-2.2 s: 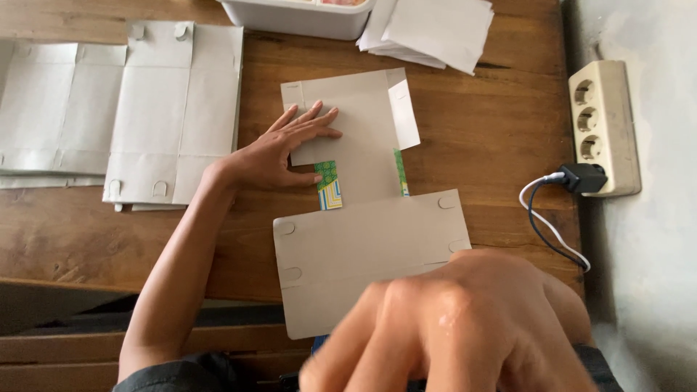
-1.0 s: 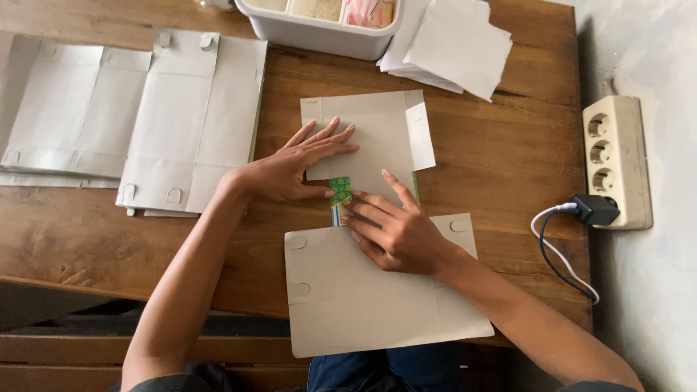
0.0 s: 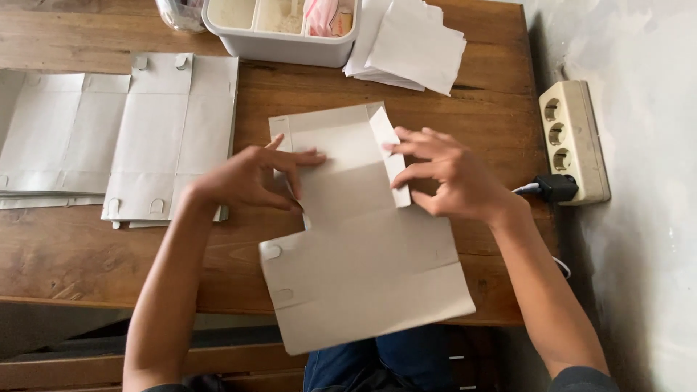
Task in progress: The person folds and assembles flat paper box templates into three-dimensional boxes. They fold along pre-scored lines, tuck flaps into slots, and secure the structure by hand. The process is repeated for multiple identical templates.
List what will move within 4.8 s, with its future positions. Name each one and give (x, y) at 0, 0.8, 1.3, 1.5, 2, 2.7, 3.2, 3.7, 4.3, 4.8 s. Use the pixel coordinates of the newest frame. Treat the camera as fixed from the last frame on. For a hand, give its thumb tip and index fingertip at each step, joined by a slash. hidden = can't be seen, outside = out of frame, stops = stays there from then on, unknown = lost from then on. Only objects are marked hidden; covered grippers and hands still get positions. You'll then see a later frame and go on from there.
green patterned cardboard box template with grey back: (357, 212) (345, 168) (340, 214) (341, 216) (335, 210) stops
left hand: (299, 216)/(299, 199) (277, 167)/(265, 187) (276, 133)/(248, 118) (345, 196)/(348, 165) (371, 238)/(372, 196) (371, 228)/(369, 209) (374, 217)/(365, 207) (372, 204)/(368, 200) (367, 204)/(360, 198) (366, 203)/(360, 197)
right hand: (411, 194)/(399, 190) (403, 165)/(409, 167) (392, 204)/(410, 210) (394, 210)/(413, 211) (383, 205)/(390, 201) (376, 208)/(385, 176) (383, 232)/(384, 180) (380, 202)/(387, 180) (381, 226)/(380, 181) (380, 233)/(385, 187)

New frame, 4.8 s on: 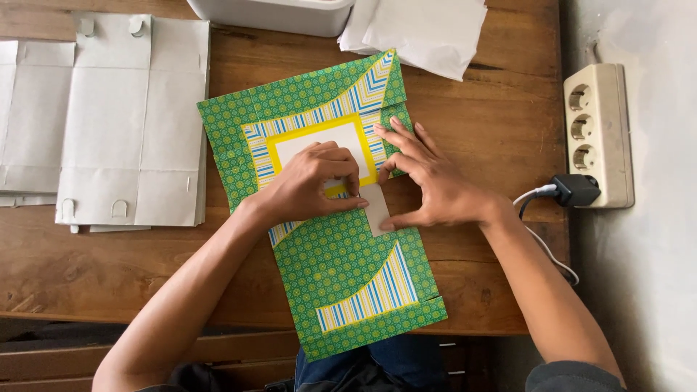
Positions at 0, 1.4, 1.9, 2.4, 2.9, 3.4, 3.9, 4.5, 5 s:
left hand: (362, 203)/(355, 197) (364, 202)/(355, 196) (365, 202)/(356, 196) (362, 201)/(355, 196) (311, 212)/(310, 192) (286, 256)/(249, 230) (301, 248)/(260, 215) (303, 253)/(257, 215) (296, 251)/(303, 241)
right hand: (378, 237)/(383, 182) (377, 219)/(378, 178) (369, 198)/(379, 176) (380, 238)/(376, 177) (377, 197)/(378, 175) (385, 223)/(375, 176) (382, 231)/(370, 176) (376, 227)/(327, 197) (361, 223)/(304, 205)

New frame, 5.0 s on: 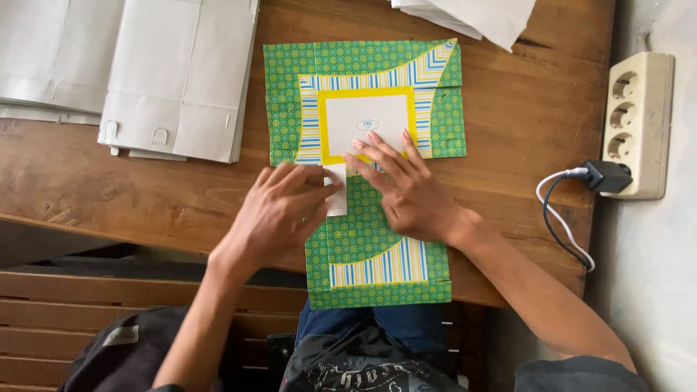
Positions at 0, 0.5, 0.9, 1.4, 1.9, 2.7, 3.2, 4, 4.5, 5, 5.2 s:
left hand: (330, 203)/(336, 195) (334, 174)/(326, 154) (337, 177)/(330, 151) (334, 204)/(335, 151) (333, 164)/(333, 144) (331, 205)/(340, 148) (327, 195)/(338, 147) (330, 195)/(336, 152) (329, 210)/(340, 150) (329, 170)/(337, 145) (326, 164)/(336, 145)
right hand: (391, 189)/(342, 162) (385, 188)/(340, 172) (353, 206)/(335, 161) stops

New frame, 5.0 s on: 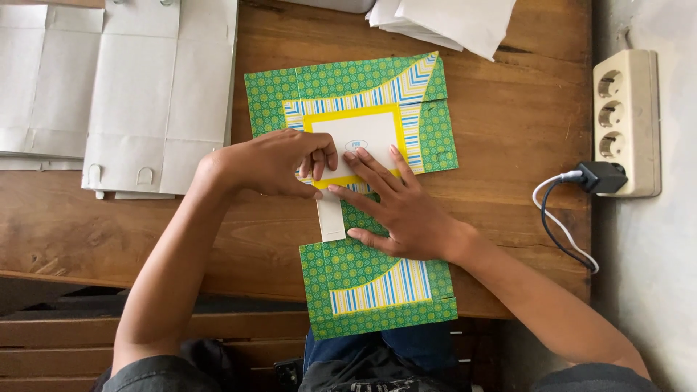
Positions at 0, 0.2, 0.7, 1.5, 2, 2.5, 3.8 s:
left hand: (321, 196)/(327, 168) (318, 190)/(326, 169) (324, 222)/(330, 170) (329, 245)/(334, 170) (328, 242)/(336, 169) (322, 218)/(327, 169) (314, 248)/(311, 225)
right hand: (348, 232)/(329, 190) (347, 233)/(328, 189) (347, 233)/(331, 190) (347, 232)/(333, 191) (346, 233)/(332, 191) (348, 233)/(332, 191) (437, 201)/(424, 200)

